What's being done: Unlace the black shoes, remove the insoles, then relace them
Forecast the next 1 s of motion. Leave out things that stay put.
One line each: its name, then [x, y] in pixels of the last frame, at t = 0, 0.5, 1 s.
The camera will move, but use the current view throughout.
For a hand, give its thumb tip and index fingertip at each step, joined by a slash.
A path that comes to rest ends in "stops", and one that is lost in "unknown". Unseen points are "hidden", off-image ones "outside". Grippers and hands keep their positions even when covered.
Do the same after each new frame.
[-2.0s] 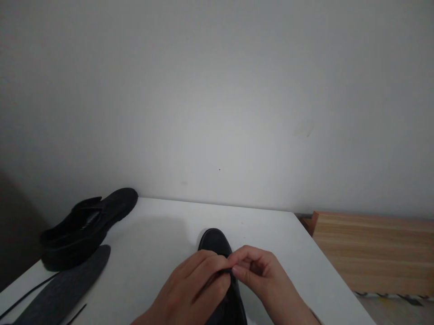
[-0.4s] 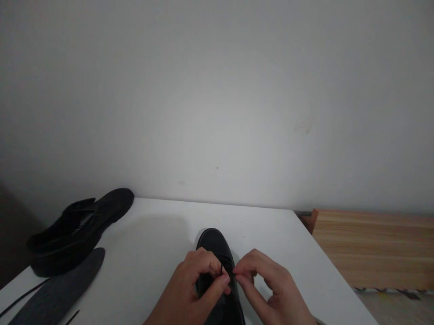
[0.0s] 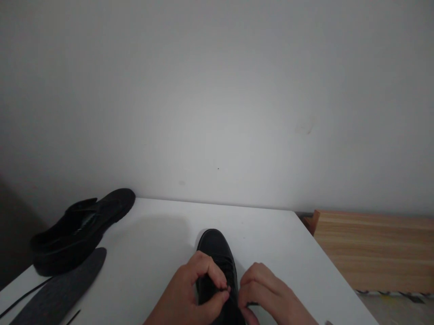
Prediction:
black shoelace: [231, 291] [222, 264] [228, 281]
left hand: [214, 291]/[219, 295] [225, 289]/[238, 295] [221, 292]/[233, 302]
right hand: [248, 303]/[240, 315] [234, 281]/[223, 277] [228, 276]/[222, 278]

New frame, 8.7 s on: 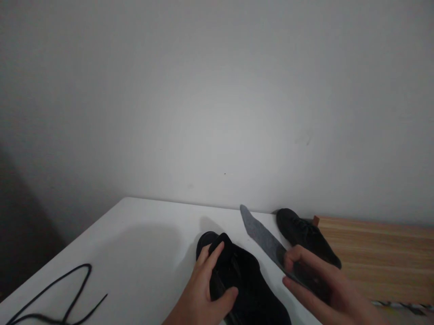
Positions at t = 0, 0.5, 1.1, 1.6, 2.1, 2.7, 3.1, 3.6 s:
black leather shoe: [239, 283] [233, 274] [228, 273] [227, 273] [229, 277] [227, 272] [231, 278] [228, 270]
gray insole: [285, 256] [257, 294] hidden hidden hidden hidden [231, 296] hidden
left hand: [226, 289]/[222, 244] [221, 295]/[222, 243] [221, 300]/[222, 245] [220, 298]/[223, 244] [219, 297]/[223, 244] [219, 296]/[223, 244] [216, 292]/[230, 249] [215, 291]/[234, 252]
right hand: [284, 276]/[281, 271] [297, 315]/outside [247, 291]/[233, 291] [235, 287]/[224, 287] [257, 300]/[240, 289] [237, 297]/[225, 288] [251, 285]/[240, 293] [221, 300]/[217, 310]

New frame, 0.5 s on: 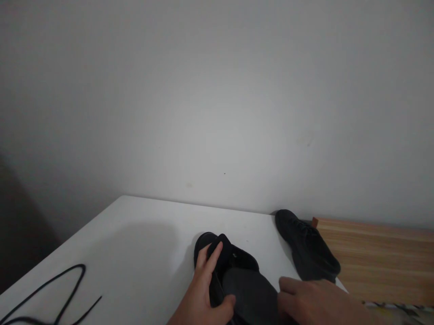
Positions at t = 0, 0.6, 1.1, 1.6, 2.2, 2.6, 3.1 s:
gray insole: [256, 296] hidden hidden hidden hidden [230, 299] hidden
left hand: [220, 297]/[221, 244] [219, 302]/[221, 245] [218, 300]/[222, 245] [218, 299]/[222, 245] [217, 298]/[222, 245] [214, 294]/[229, 250] [213, 293]/[234, 253]
right hand: [297, 319]/outside [246, 293]/[232, 293] [234, 289]/[223, 288] [257, 302]/[239, 291] [236, 299]/[224, 290] [251, 287]/[239, 296] [219, 302]/[215, 311]

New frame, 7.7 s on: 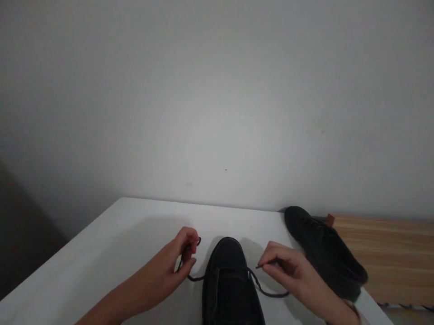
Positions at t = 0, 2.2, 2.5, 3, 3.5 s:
black leather shoe: [231, 287] [235, 286] [232, 289] [232, 295] [232, 307]
black shoelace: [229, 271] [232, 258] [236, 256] [237, 247] [246, 259]
left hand: [197, 254]/[199, 248] [225, 282]/[226, 276] [219, 283]/[219, 284] [232, 268]/[231, 272] [253, 249]/[249, 252]
right hand: [263, 261]/[262, 267] [247, 288]/[237, 286] [250, 282]/[237, 281] [250, 270]/[239, 271] [245, 257]/[244, 247]

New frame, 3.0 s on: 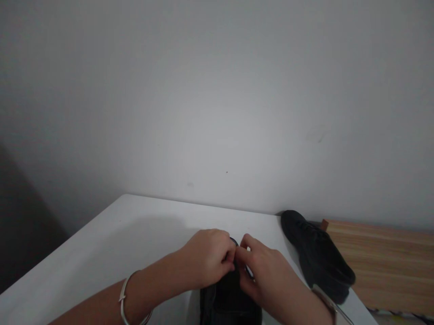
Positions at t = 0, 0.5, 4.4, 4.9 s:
black shoelace: [235, 246] [244, 254] hidden [230, 268]
left hand: [230, 264]/[229, 268] [251, 245]/[248, 248] unknown
right hand: [247, 267]/[237, 268] [243, 252]/[243, 244] unknown

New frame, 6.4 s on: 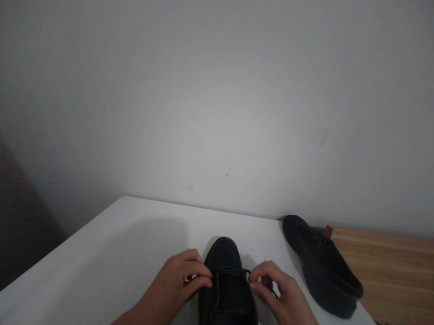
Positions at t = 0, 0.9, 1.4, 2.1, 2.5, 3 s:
black leather shoe: [228, 286] [230, 287] [231, 289] [232, 293] [237, 300] [228, 312]
black shoelace: [229, 271] [232, 271] [233, 271] [231, 260] [238, 268] [228, 295]
left hand: [211, 278]/[213, 285] [206, 295]/[237, 285] [224, 281]/[225, 289] [222, 285]/[226, 286] [227, 277]/[235, 277] [148, 188]/[151, 194]

